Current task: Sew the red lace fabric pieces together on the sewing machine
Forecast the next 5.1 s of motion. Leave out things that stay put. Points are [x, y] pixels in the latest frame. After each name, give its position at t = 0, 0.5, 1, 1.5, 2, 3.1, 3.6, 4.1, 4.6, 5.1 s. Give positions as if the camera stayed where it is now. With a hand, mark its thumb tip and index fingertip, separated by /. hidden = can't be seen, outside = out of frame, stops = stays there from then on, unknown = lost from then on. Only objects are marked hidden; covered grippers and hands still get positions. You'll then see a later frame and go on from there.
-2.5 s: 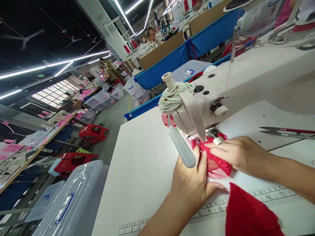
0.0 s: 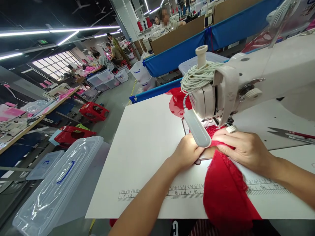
red lace fabric piece: [213, 136] [213, 139] [215, 144] [215, 144] [214, 142] [212, 139] [210, 138] [209, 135] [209, 134] [207, 133]
red lace fabric piece: [226, 193] [226, 193] [226, 193] [226, 193] [226, 193] [226, 193] [226, 193] [230, 187] [227, 187] [227, 186]
left hand: [207, 143]/[206, 151] [208, 148]/[205, 156] [229, 171]/[214, 155] [238, 184]/[214, 151] [233, 176]/[212, 146] [233, 176]/[211, 142] [232, 172]/[209, 139] [245, 187]/[214, 142] [241, 178]/[215, 138] [239, 179]/[210, 140]
right hand: [220, 141]/[213, 144] [226, 144]/[215, 143] [240, 145]/[230, 151] [238, 144]/[230, 151] [237, 142]/[229, 147] [223, 139]/[228, 148] [226, 135]/[222, 141] [229, 141]/[217, 145] [228, 146]/[214, 146] [223, 143]/[214, 145]

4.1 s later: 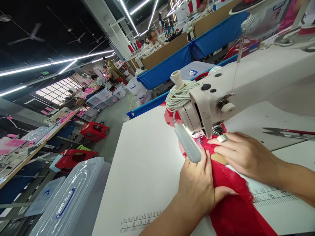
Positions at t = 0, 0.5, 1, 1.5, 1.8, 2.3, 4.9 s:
red lace fabric piece: [208, 143] [208, 141] [205, 140] [204, 140] [204, 140] [204, 139] [187, 139]
red lace fabric piece: [235, 202] [233, 202] [234, 200] [234, 199] [233, 200] [232, 197] [234, 183]
left hand: [250, 200]/[212, 151] [246, 190]/[212, 147] [244, 191]/[208, 149] [243, 190]/[209, 150] [236, 180]/[208, 150] [231, 178]/[206, 150] outside
right hand: [226, 149]/[216, 153] [227, 154]/[214, 155] [222, 150]/[213, 154] [222, 149]/[214, 154] [220, 149]/[218, 155] [218, 147]/[217, 154] unknown

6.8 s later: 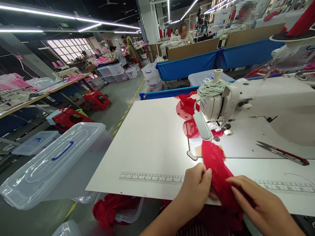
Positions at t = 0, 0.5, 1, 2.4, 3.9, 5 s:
red lace fabric piece: [219, 172] [224, 175] [226, 169] [223, 174] [217, 181] [217, 182]
left hand: [213, 170]/[208, 180] [215, 168]/[207, 183] [219, 165]/[213, 173] [204, 155]/[202, 159] [199, 149]/[205, 144] [193, 145]/[201, 145]
right hand: [233, 186]/[225, 182] [226, 158]/[224, 163] [229, 155]/[218, 159] unknown

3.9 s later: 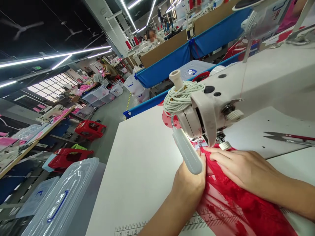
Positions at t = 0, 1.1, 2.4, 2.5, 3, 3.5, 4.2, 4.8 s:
red lace fabric piece: [236, 200] [238, 201] [239, 199] [239, 198] [240, 198] [240, 198] [237, 192] [237, 190]
left hand: [200, 166]/[206, 158] [193, 163]/[202, 159] [210, 175]/[204, 177] [213, 176]/[203, 174] [234, 201]/[210, 160] [228, 191]/[207, 156] [228, 195]/[208, 161] [232, 198]/[211, 161]
right hand: [221, 161]/[208, 163] [221, 157]/[204, 154] [222, 164]/[207, 157] [226, 165]/[210, 162] [229, 164]/[216, 166] [231, 160]/[212, 160] [222, 160]/[207, 156] [225, 160]/[215, 163]

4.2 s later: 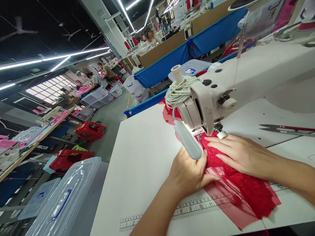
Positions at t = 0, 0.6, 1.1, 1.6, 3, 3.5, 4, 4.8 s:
red lace fabric piece: [235, 180] [235, 178] [233, 175] [228, 171] [222, 161] [222, 161] [223, 158] [218, 155]
chain of red fabric pieces: hidden hidden [262, 233] [262, 233] [262, 233] outside [274, 221] [274, 221]
left hand: [226, 180]/[207, 153] [230, 183]/[210, 152] [224, 175]/[207, 148] [218, 168]/[204, 145] unknown
right hand: [220, 151]/[207, 148] [223, 150]/[214, 155] [218, 149]/[208, 147] [218, 143]/[204, 142] [225, 232]/[217, 211] unknown

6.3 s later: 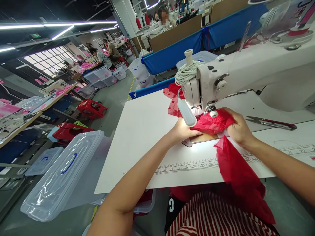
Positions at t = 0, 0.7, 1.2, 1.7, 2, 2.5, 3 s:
red lace fabric piece: hidden [210, 129] [210, 140] [211, 145] stops

